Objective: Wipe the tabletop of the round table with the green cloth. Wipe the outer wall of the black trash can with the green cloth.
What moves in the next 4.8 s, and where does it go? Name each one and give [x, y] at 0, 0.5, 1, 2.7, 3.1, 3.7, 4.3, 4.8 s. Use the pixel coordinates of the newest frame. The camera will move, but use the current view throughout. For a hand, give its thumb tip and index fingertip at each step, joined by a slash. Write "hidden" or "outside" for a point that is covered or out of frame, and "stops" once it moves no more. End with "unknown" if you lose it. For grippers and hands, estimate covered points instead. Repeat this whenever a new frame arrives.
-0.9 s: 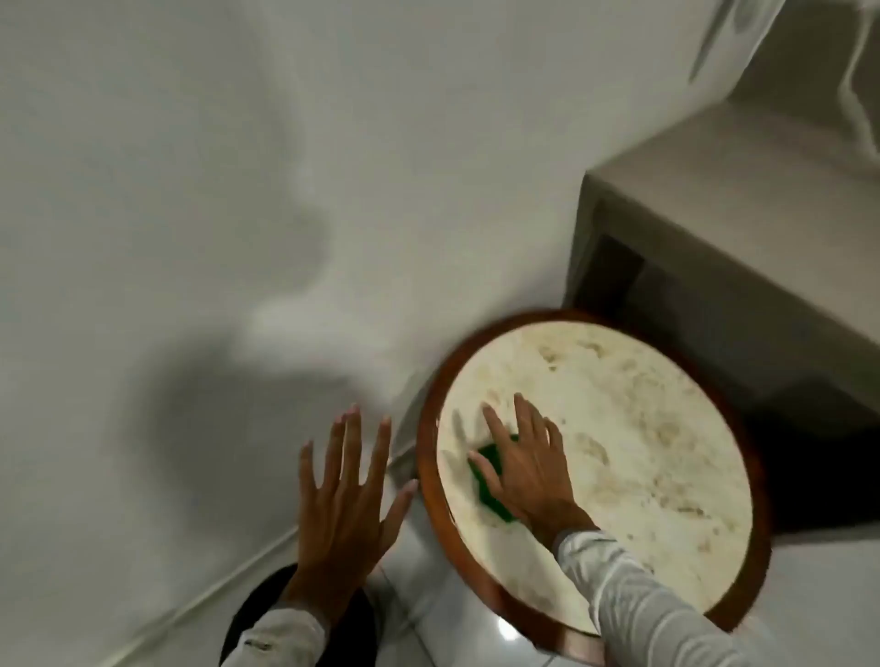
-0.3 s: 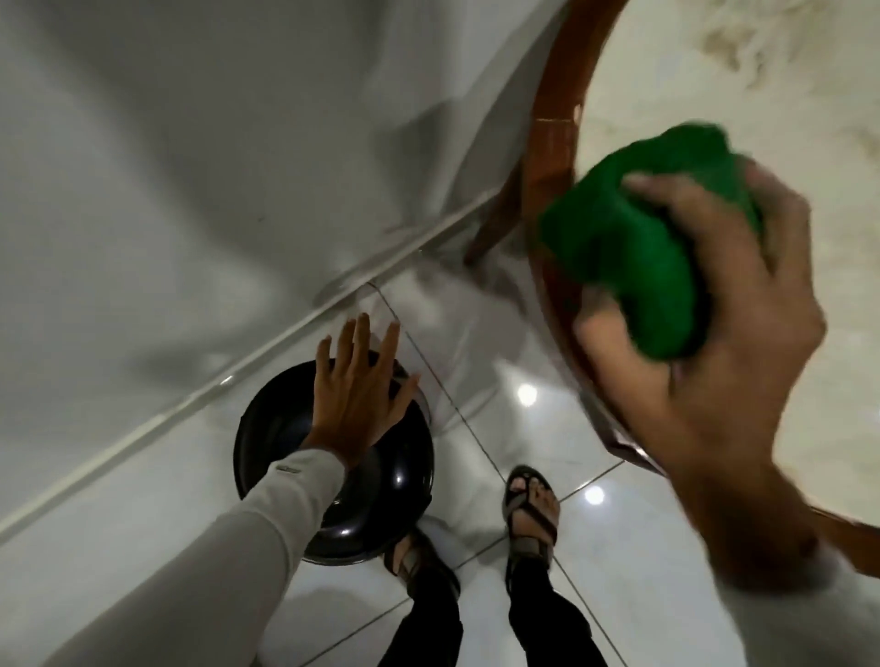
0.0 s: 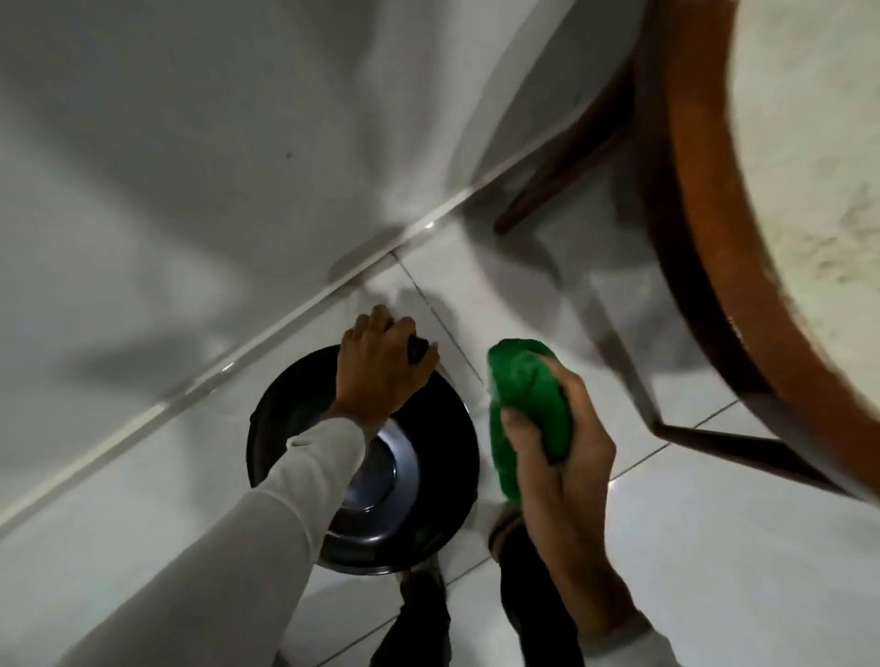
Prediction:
green cloth: [527, 406] [292, 479] [282, 504] hidden [435, 479] [377, 535] [419, 468] [372, 500]
black trash can: [366, 461] [231, 533] [251, 533] hidden [273, 554] [298, 568] [301, 580] [279, 586]
left hand: [430, 346]/[402, 342] [228, 488]/[202, 440] [212, 537]/[185, 486] unknown
right hand: [510, 408]/[522, 358] [275, 505]/[264, 466] [273, 511]/[255, 484] unknown

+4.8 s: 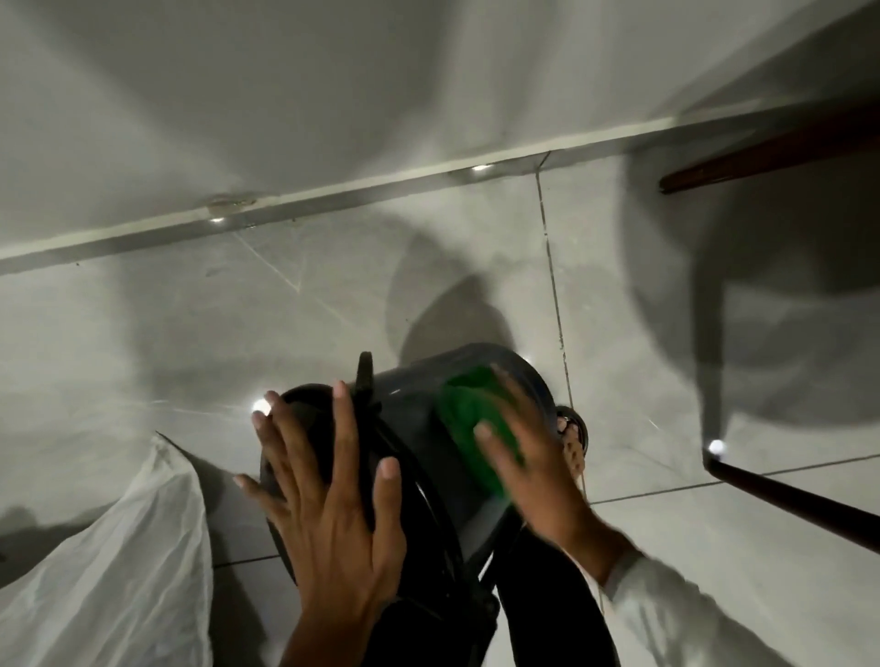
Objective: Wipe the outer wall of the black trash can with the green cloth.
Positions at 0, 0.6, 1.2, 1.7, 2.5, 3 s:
green cloth: [477, 419] [523, 378] [443, 365] [505, 414] [533, 409] [875, 248]
black trash can: [413, 481] [458, 504] [408, 503] [423, 508] [461, 499] [522, 395]
left hand: [378, 458]/[332, 384] [445, 483]/[406, 404] [332, 479]/[313, 408] [378, 470]/[356, 399] [459, 410]/[423, 368] [493, 257]/[470, 235]
right hand: [473, 417]/[467, 375] [520, 365]/[520, 349] [431, 368]/[427, 351] [489, 422]/[493, 390] [529, 423]/[532, 383] outside/[874, 231]

